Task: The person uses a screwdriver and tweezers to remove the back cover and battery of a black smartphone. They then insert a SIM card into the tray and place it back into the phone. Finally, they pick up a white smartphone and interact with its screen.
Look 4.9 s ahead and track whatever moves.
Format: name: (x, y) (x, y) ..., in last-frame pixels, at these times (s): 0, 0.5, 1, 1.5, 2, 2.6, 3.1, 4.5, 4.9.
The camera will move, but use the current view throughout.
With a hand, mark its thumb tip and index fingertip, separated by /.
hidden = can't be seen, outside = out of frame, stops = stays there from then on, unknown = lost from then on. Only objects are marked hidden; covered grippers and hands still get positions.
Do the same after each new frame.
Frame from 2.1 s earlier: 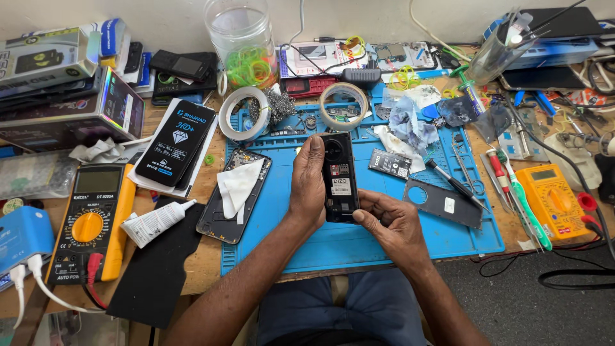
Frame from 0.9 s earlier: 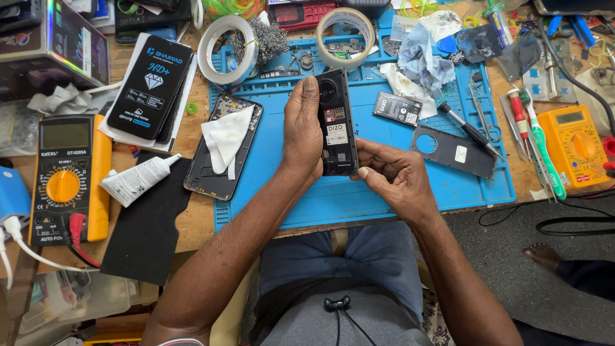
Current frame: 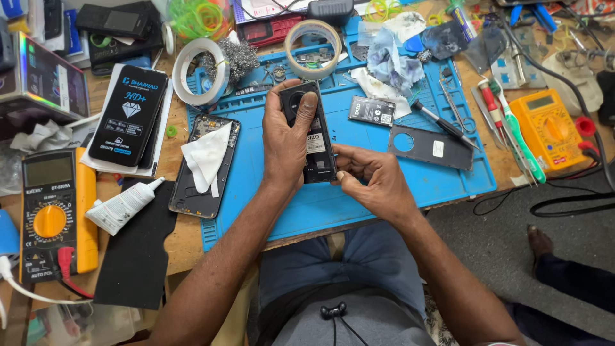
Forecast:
black phone with open back: (311, 132) (318, 119) (279, 113) (254, 139) (270, 147) (302, 160) stops
silver curved tweezers: (487, 116) (487, 116) (487, 116) (479, 95) outside (387, 198) (371, 211) (386, 195) (380, 191)
left hand: (312, 97)/(303, 85) (319, 76)/(311, 74) (252, 76)/(263, 69) (240, 116)/(267, 115) unknown
right hand: (341, 174)/(331, 143) (339, 164)/(331, 132) (514, 114)/(507, 104) (478, 113)/(482, 101) outside (365, 193)/(365, 181) (360, 206)/(361, 190) (364, 187)/(361, 179) (355, 186)/(352, 179)

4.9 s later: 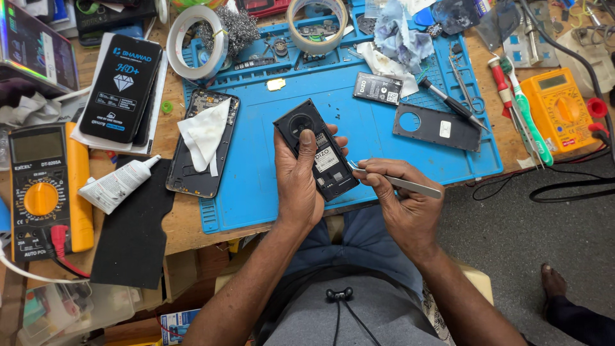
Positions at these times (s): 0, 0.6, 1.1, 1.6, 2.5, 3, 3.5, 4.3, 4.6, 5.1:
black phone with open back: (317, 150) (316, 152) (306, 154) (254, 137) (268, 133) (303, 157) (308, 156) (310, 161) (313, 162) (317, 164)
silver curved tweezers: (398, 182) (396, 168) (394, 215) (384, 130) (397, 140) (428, 133) (388, 176) (356, 198) (374, 187) (371, 177)
left hand: (306, 133)/(307, 120) (309, 137)/(308, 119) (303, 133)/(291, 112) (250, 111)/(261, 115) (271, 112)/(264, 96) (304, 142)/(288, 123) (313, 143)/(295, 120) (316, 146)/(298, 128) (318, 147)/(299, 121) (319, 149)/(303, 122)
right hand: (370, 176)/(366, 168) (372, 162)/(366, 163) (362, 192)/(364, 192) (372, 149)/(386, 136) (383, 160)/(395, 141) (412, 153)/(416, 128) (367, 167)/(364, 161) (337, 180)/(336, 168) (353, 172)/(351, 162) (350, 160)/(348, 147)

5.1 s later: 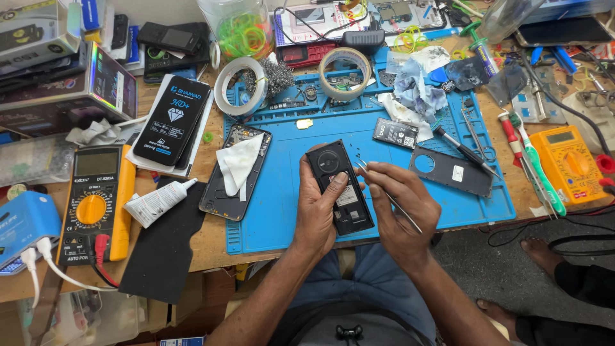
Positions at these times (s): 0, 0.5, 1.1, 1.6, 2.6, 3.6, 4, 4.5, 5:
black phone with open back: (340, 187) (341, 188) (344, 191) (351, 200) (329, 182) (338, 195) (339, 193) (344, 196) (347, 198)
silver curved tweezers: (391, 199) (386, 195) (399, 192) (423, 196) (426, 196) (379, 206) (377, 213) (401, 184) (392, 210)
left hand: (343, 174)/(329, 150) (343, 175)/(328, 151) (348, 179)/(334, 151) (363, 192)/(359, 171) (322, 167)/(319, 156) (337, 178)/(334, 168) (342, 179)/(337, 174) (346, 181)/(342, 167) (353, 181)/(348, 171)
right hand: (372, 184)/(371, 172) (363, 181)/(364, 168) (379, 182)/(376, 171) (390, 185)/(394, 169) (399, 184)/(400, 163) (355, 190)/(356, 174) (355, 191)/(352, 176) (376, 181)/(370, 168) (371, 195)/(371, 181)

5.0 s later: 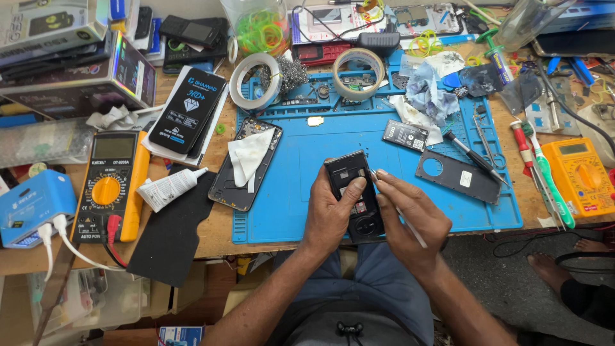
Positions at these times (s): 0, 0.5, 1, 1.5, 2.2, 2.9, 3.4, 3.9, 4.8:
black phone with open back: (355, 196) (357, 208) (362, 212) (362, 213) (361, 210) (346, 211) (335, 209) (330, 205) (330, 203)
silver curved tweezers: (399, 210) (418, 196) (425, 190) (431, 188) (434, 189) (423, 191) (460, 192) (399, 170) outside
left hand: (362, 179)/(357, 170) (371, 191)/(368, 177) (375, 196)/(374, 184) (375, 196)/(375, 186) (374, 193)/(373, 182) (359, 195)/(359, 179) (348, 188)/(347, 172) (341, 184)/(337, 170) (339, 188)/(336, 171)
right hand: (379, 194)/(380, 179) (388, 191)/(391, 173) (396, 190)/(395, 175) (400, 188)/(399, 173) (401, 187)/(400, 173) (397, 195)/(395, 178) (426, 178)/(420, 166) (404, 187)/(404, 161) outside

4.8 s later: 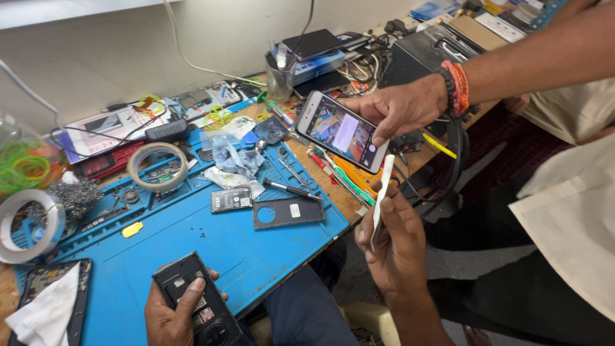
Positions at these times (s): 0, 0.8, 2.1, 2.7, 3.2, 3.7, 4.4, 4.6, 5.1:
black phone with open back: (197, 302) (215, 298) (218, 304) (216, 303) (221, 303) (221, 306) (202, 291) (201, 287) (196, 287)
silver curved tweezers: (381, 202) (263, 256) (264, 263) (268, 248) (254, 262) (256, 271) (257, 280) (250, 283) (243, 283)
left hand: (199, 282)/(192, 265) (214, 272)/(213, 260) (221, 279)/(221, 270) (221, 280)/(220, 266) (228, 280)/(226, 271) (230, 284)/(227, 273) (192, 268)/(193, 257) (189, 269)/(188, 258) (186, 271)/(185, 259)
right hand: (389, 195)/(374, 182) (238, 254)/(230, 240) (239, 266)/(222, 260) (238, 248)/(227, 243) (225, 272)/(209, 263) (227, 275)/(209, 269) (232, 274)/(224, 265) (225, 276)/(216, 269) (218, 280)/(210, 269)

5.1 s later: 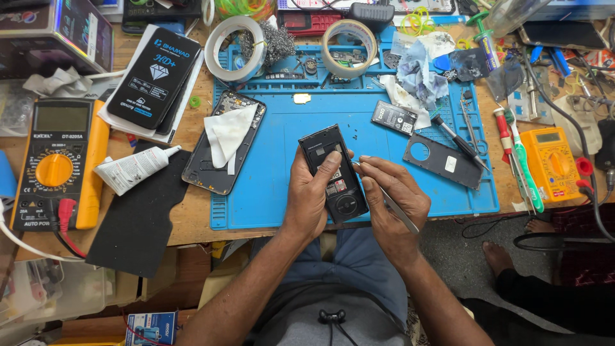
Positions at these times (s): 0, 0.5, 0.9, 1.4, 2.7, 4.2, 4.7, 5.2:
black phone with open back: (333, 174) (330, 172) (329, 172) (324, 169) (321, 168) hidden hidden hidden
silver curved tweezers: (387, 198) (372, 205) (396, 188) (388, 210) (392, 211) (376, 156) (412, 174) hidden
left hand: (334, 154)/(334, 142) (325, 151)/(328, 144) (323, 151)/(328, 143) (313, 146)/(318, 140) (309, 147)/(314, 139) unknown
right hand: (363, 180)/(362, 166) (352, 178)/(354, 165) (368, 170)/(359, 160) (363, 192)/(361, 178) (365, 194)/(362, 181) (360, 162)/(358, 154) (533, 214)/(534, 216) outside

